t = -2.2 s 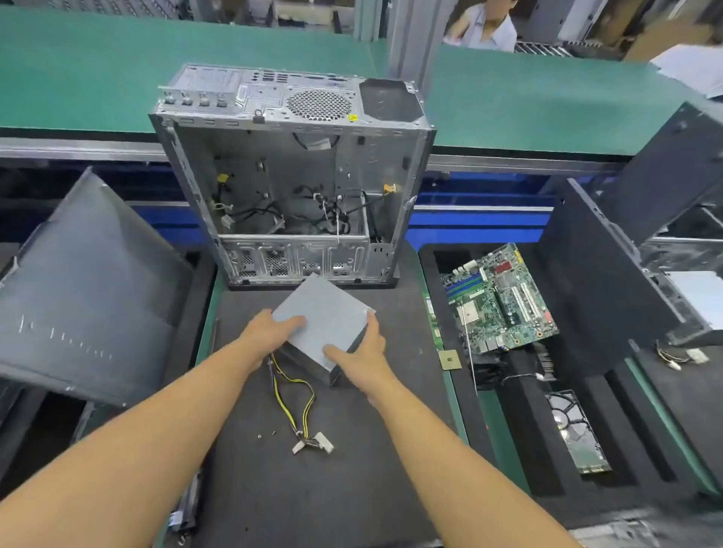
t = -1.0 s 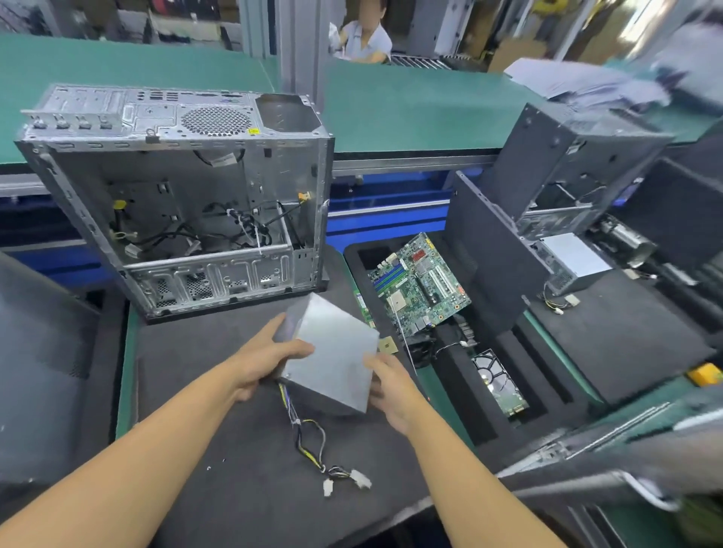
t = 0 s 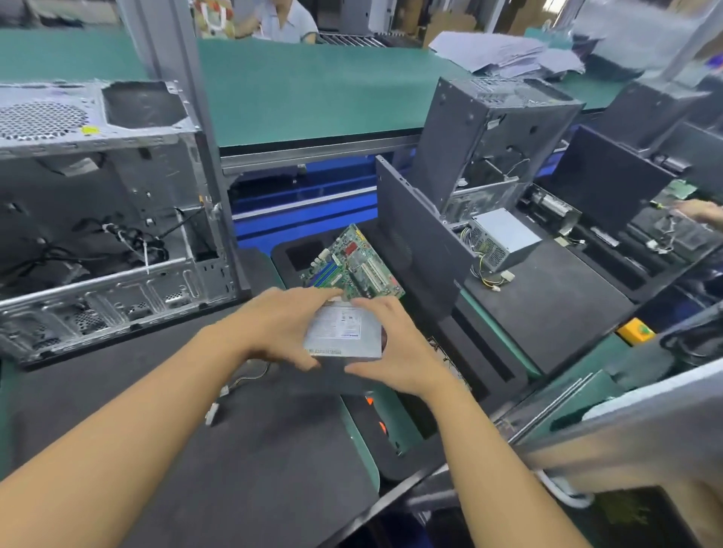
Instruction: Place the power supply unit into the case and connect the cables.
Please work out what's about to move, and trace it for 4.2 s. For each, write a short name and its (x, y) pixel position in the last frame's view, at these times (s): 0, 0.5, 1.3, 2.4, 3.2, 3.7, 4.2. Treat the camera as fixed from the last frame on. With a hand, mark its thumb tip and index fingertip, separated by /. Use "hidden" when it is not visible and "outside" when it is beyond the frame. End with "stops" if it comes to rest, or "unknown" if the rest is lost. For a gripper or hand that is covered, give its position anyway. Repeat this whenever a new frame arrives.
gray power supply unit with cables: (342, 342) (330, 341) (306, 384) (411, 355) (414, 350) (484, 326) (449, 344)
long screwdriver with orange handle: (369, 400) hidden hidden (368, 394) (345, 340) (342, 354) (340, 356)
left hand: (321, 362)/(341, 287) (290, 310)/(310, 340) (308, 352)/(298, 335) (366, 377)/(366, 383) (337, 314)/(340, 320) (328, 344)/(333, 351) (336, 351)/(330, 354)
right hand: (348, 367)/(350, 301) (348, 376)/(314, 349) (314, 381)/(347, 324) (402, 382)/(445, 316) (404, 366)/(453, 317) (470, 333)/(535, 311) (434, 351)/(499, 314)

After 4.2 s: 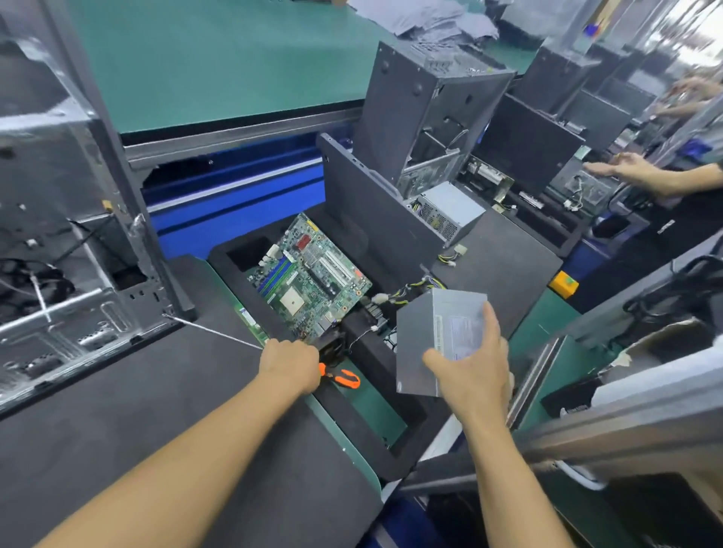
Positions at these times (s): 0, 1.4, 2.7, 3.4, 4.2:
gray power supply unit with cables: (442, 341) (426, 340) (412, 351) (420, 364) (349, 378)
long screwdriver with orange handle: (321, 369) (362, 320) (339, 247) (379, 251) (180, 419)
green motherboard: (308, 279) (309, 260) (330, 276) (314, 316) (118, 532)
left hand: (312, 362)/(305, 366) (359, 281)/(366, 284) (324, 207)/(327, 216) (348, 186)/(355, 189) (80, 351)/(104, 348)
right hand: (430, 353)/(485, 302) (411, 356)/(453, 309) (400, 363)/(440, 317) (406, 364)/(448, 320) (339, 382)/(365, 313)

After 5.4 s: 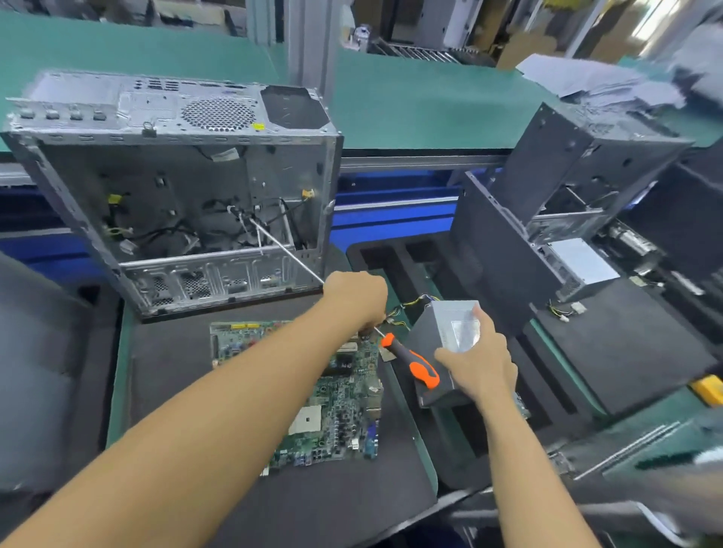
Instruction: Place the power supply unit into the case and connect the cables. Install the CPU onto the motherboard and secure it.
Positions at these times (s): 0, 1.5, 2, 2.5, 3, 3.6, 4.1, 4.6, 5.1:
gray power supply unit with cables: (443, 348) (393, 252) (384, 265) (390, 270) stops
long screwdriver with orange handle: (387, 340) (347, 318) (341, 315) (328, 319) (313, 346) (396, 385) (420, 394) (436, 397) (438, 413)
green motherboard: (311, 395) (297, 402) (297, 402) (297, 402) (297, 402) (297, 403) stops
left hand: (373, 305)/(368, 308) (339, 315)/(330, 324) (328, 316)/(327, 326) (311, 318)/(321, 316) (257, 342)/(260, 326) (256, 358)/(254, 350) (288, 352)/(288, 344) (302, 352)/(303, 342) (297, 349)/(299, 338)
right hand: (438, 354)/(473, 311) (390, 258)/(405, 229) (375, 266)/(388, 241) (345, 300)/(346, 290) (307, 352)/(315, 354) (392, 386)/(396, 397) (415, 392)/(419, 399) (434, 400)/(433, 395) (439, 417)/(431, 412)

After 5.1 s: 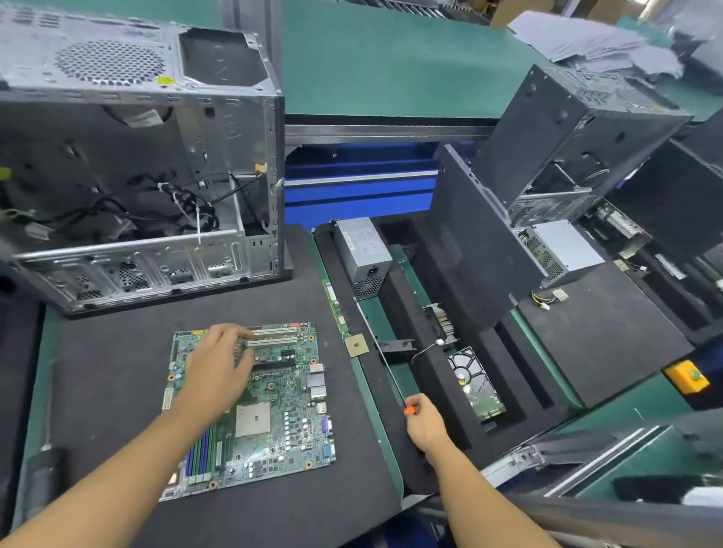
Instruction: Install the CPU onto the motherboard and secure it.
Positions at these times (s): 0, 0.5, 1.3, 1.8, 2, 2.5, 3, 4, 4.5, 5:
green motherboard: (250, 407) (247, 404) (250, 400) (251, 398) (259, 393) (306, 372) (259, 429) (238, 431) stops
small square CPU chip: (356, 345) (353, 346) (339, 358) (340, 367) (354, 385) (371, 428) (324, 493) (255, 417) (259, 406) (273, 418)
left hand: (249, 349)/(252, 336) (181, 377)/(174, 361) (163, 386)/(170, 383) (168, 371)/(173, 369) (191, 335)/(195, 335) (269, 293)/(275, 292) (252, 335)/(257, 336) (133, 495)/(151, 477) (227, 445)/(223, 413) (254, 442)/(249, 421)
right hand: (411, 413)/(402, 407) (358, 355)/(349, 322) (329, 346)/(332, 354) (326, 361)/(333, 368) (341, 377)/(344, 385) (364, 411)/(362, 422) (317, 474)/(314, 492) (240, 419)/(250, 399) (244, 406)/(253, 389) (252, 422)/(259, 402)

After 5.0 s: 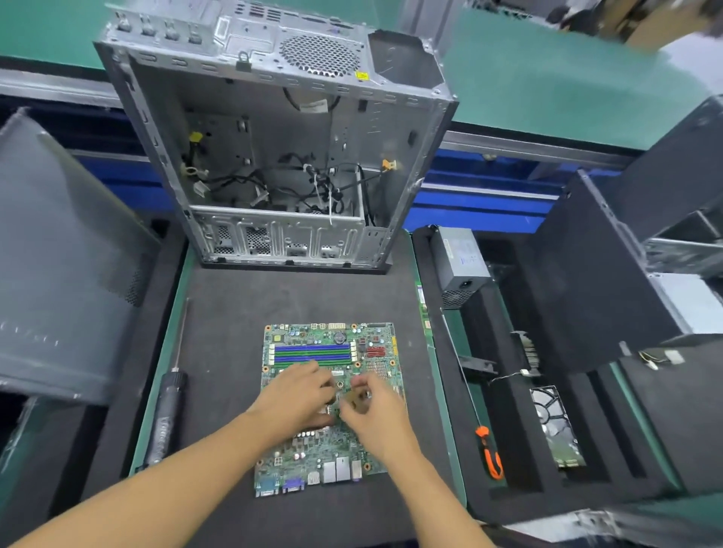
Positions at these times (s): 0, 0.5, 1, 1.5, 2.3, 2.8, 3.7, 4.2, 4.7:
small square CPU chip: (356, 400) (351, 396) (321, 397) (304, 407) (300, 409) (308, 400) stops
left hand: (336, 417)/(332, 397) (337, 372)/(334, 371) (314, 412)/(320, 364) (309, 423)/(315, 391) (297, 427)/(306, 387) (296, 412)/(300, 377) (297, 416)/(293, 384) (299, 413)/(296, 387) (301, 413)/(299, 391)
right hand: (341, 399)/(348, 382) (335, 402)/(342, 374) (326, 395)/(320, 371) (308, 401)/(297, 378) (305, 417)/(300, 371) (313, 414)/(306, 382) (310, 407)/(312, 378) stops

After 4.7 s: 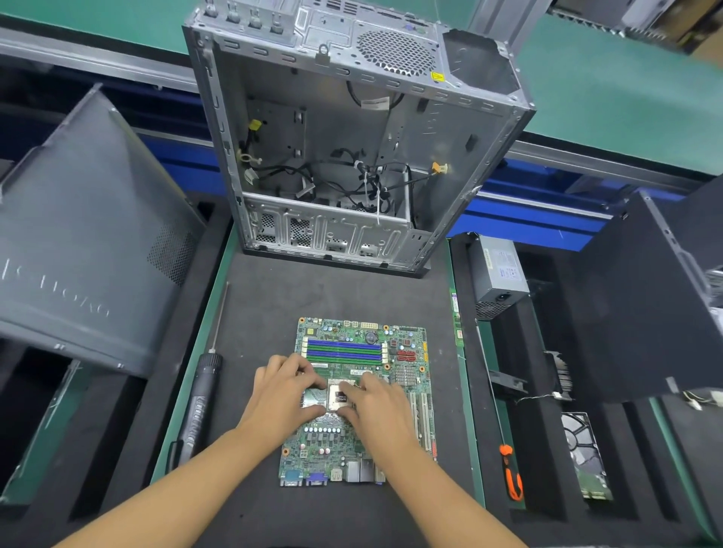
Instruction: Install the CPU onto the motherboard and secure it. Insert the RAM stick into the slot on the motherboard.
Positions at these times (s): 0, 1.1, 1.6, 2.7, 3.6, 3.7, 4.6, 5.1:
green RAM stick: (456, 320) (456, 320) (456, 320) (456, 320) (463, 311) (459, 314) (456, 320) (471, 296)
left hand: (328, 409)/(328, 386) (333, 431)/(336, 414) (335, 429)/(337, 414) (345, 408)/(344, 388) (414, 381)/(415, 367) (413, 380)/(415, 365) (461, 351)/(448, 322) (463, 310)/(447, 292)
right hand: (337, 402)/(342, 378) (358, 404)/(357, 408) (352, 412)/(359, 425) (367, 406)/(357, 413) (468, 315)/(464, 300) (464, 312)/(464, 289) (462, 303)/(455, 291) (477, 268)/(477, 268)

